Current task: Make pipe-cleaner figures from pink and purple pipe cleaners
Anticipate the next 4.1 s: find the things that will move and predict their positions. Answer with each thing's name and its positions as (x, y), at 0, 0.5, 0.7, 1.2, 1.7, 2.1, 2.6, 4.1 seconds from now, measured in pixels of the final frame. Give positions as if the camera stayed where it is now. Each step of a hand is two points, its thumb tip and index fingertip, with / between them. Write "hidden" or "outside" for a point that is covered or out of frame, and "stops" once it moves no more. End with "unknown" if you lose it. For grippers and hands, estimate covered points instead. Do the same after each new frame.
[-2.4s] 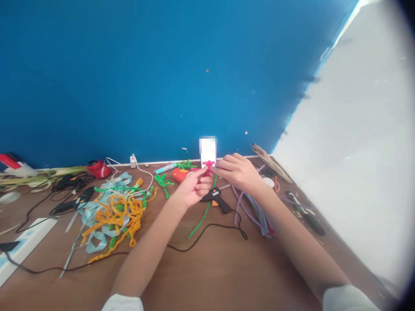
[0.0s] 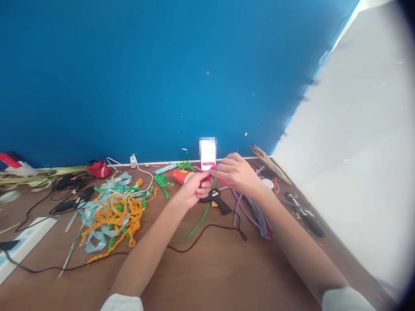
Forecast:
pink pipe-cleaner figure: (211, 170) (209, 167) (215, 170) (199, 160) (207, 165) (205, 165) (204, 163) (201, 161)
left hand: (213, 170)/(210, 181) (211, 167)/(212, 182) (214, 175)/(211, 186) (200, 158)/(203, 171) (209, 163)/(209, 178) (203, 168)/(202, 182) (201, 165)/(200, 180) (201, 159)/(204, 180)
right hand: (217, 174)/(210, 176) (211, 169)/(215, 177) (213, 172)/(221, 176) (224, 157)/(222, 151) (215, 170)/(212, 173) (208, 168)/(212, 178) (211, 170)/(214, 180) (214, 168)/(214, 165)

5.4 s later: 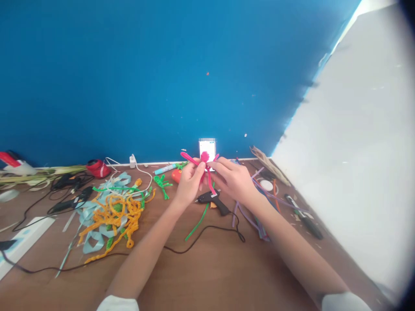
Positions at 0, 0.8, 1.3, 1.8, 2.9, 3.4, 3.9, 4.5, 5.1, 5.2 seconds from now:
pink pipe-cleaner figure: (205, 162) (210, 167) (201, 162) (206, 165) (204, 163) (205, 163) (206, 164) (215, 168) (212, 171) (212, 171)
left hand: (206, 161)/(206, 167) (211, 171)/(211, 173) (204, 162)/(205, 171) (210, 167)/(208, 175) (209, 164)/(207, 173) (211, 163)/(209, 179) (202, 160)/(213, 164) (205, 170)/(211, 165) (205, 170)/(205, 171) (205, 169)/(204, 173)
right hand: (212, 173)/(205, 166) (213, 169)/(216, 179) (222, 160)/(221, 162) (214, 173)/(214, 179) (213, 171)/(209, 169) (214, 171)/(209, 168) (206, 171)/(204, 164) (216, 167)/(216, 173) (209, 171)/(213, 178) (208, 172)/(211, 176)

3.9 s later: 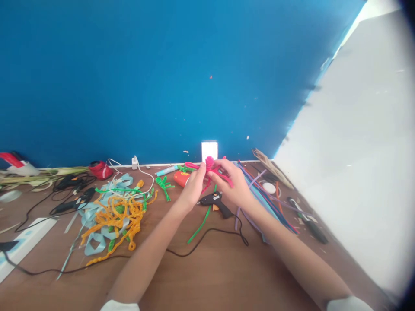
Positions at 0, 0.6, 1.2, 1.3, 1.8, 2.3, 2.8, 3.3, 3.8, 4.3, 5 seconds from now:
pink pipe-cleaner figure: (209, 167) (219, 170) (216, 174) (215, 174) (213, 171) (218, 176) (218, 175) (218, 174) (218, 170) (218, 167) (210, 183)
left hand: (206, 162)/(217, 166) (209, 173)/(215, 168) (209, 172)/(208, 174) (208, 172)/(207, 175) (213, 172)/(213, 184) (206, 173)/(211, 172) (210, 173)/(212, 175) (213, 178)/(214, 175) (212, 173)/(213, 173) (214, 173)/(211, 176) (213, 180)/(210, 189)
right hand: (210, 173)/(208, 166) (220, 169)/(220, 176) (213, 174)/(217, 181) (213, 174)/(215, 178) (215, 174)/(213, 176) (217, 172)/(220, 180) (217, 172)/(220, 181) (217, 171)/(220, 179) (217, 169)/(220, 176) (215, 167)/(217, 174) (213, 182)/(207, 183)

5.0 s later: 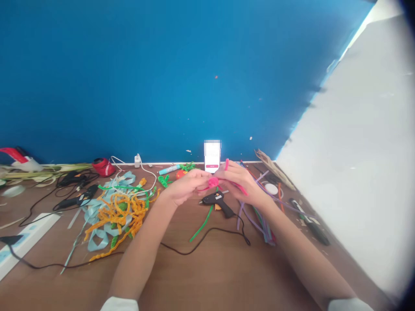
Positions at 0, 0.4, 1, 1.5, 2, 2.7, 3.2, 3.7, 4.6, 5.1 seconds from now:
pink pipe-cleaner figure: (215, 181) (223, 165) (223, 171) (219, 172) (219, 167) (226, 172) (222, 169) (217, 171) (224, 165) (224, 166)
left hand: (219, 179)/(215, 188) (216, 171)/(212, 167) (220, 178)/(219, 182) (221, 173)/(213, 186) (205, 163)/(200, 173) (214, 179)/(231, 172) (219, 174)/(214, 178) (217, 167)/(209, 185) (214, 173)/(221, 168) (214, 174)/(221, 173)
right hand: (218, 180)/(212, 182) (223, 168)/(223, 170) (223, 168)/(228, 179) (219, 171)/(226, 180) (218, 170)/(220, 173) (226, 168)/(231, 178) (222, 169)/(225, 175) (220, 177)/(218, 177) (225, 165)/(227, 170) (224, 165)/(228, 170)

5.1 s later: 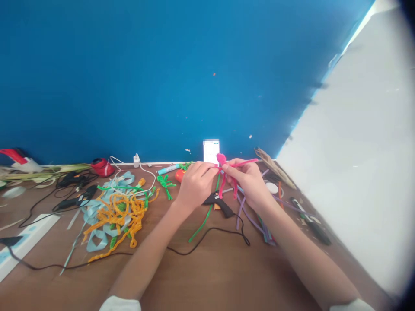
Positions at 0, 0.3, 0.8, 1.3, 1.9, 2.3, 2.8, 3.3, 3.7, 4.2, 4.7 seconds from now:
pink pipe-cleaner figure: (222, 166) (220, 165) (217, 167) (219, 168) (223, 167) (220, 169) (218, 169) (216, 172) (219, 167) (214, 172) (220, 165)
left hand: (212, 174)/(219, 173) (216, 168)/(218, 174) (213, 171)/(216, 172) (218, 176)/(216, 177) (217, 174)/(215, 176) (215, 177)/(221, 174) (218, 171)/(219, 178) (219, 172)/(218, 177) (220, 176)/(219, 171) (217, 171)/(212, 180) (220, 173)/(219, 170)
right hand: (222, 165)/(226, 171) (220, 166)/(223, 172) (217, 170)/(219, 176) (221, 167)/(227, 177) (224, 167)/(229, 175) (221, 171)/(228, 181) (219, 171)/(221, 176) (223, 175)/(220, 175) (221, 166)/(222, 172) (219, 174)/(214, 175) (222, 167)/(221, 171)

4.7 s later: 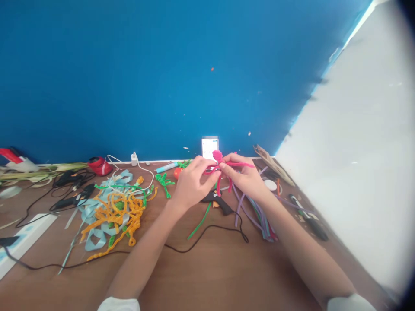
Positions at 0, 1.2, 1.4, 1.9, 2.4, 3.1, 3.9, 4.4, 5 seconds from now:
pink pipe-cleaner figure: (219, 162) (220, 161) (218, 162) (215, 172) (220, 161) (218, 166) (216, 169) (222, 161) (219, 163)
left hand: (218, 171)/(217, 167) (215, 170)/(216, 165) (215, 171)/(215, 170) (217, 167)/(214, 182) (215, 170)/(217, 165) (216, 167)/(215, 181) (214, 166)/(210, 181) (217, 170)/(216, 166) (214, 168)/(215, 180)
right hand: (220, 164)/(220, 169) (221, 164)/(221, 166) (219, 165)/(219, 169) (220, 174)/(215, 172) (221, 165)/(220, 168) (221, 172)/(217, 170) (219, 174)/(214, 172) (223, 164)/(221, 166) (219, 169)/(219, 170)

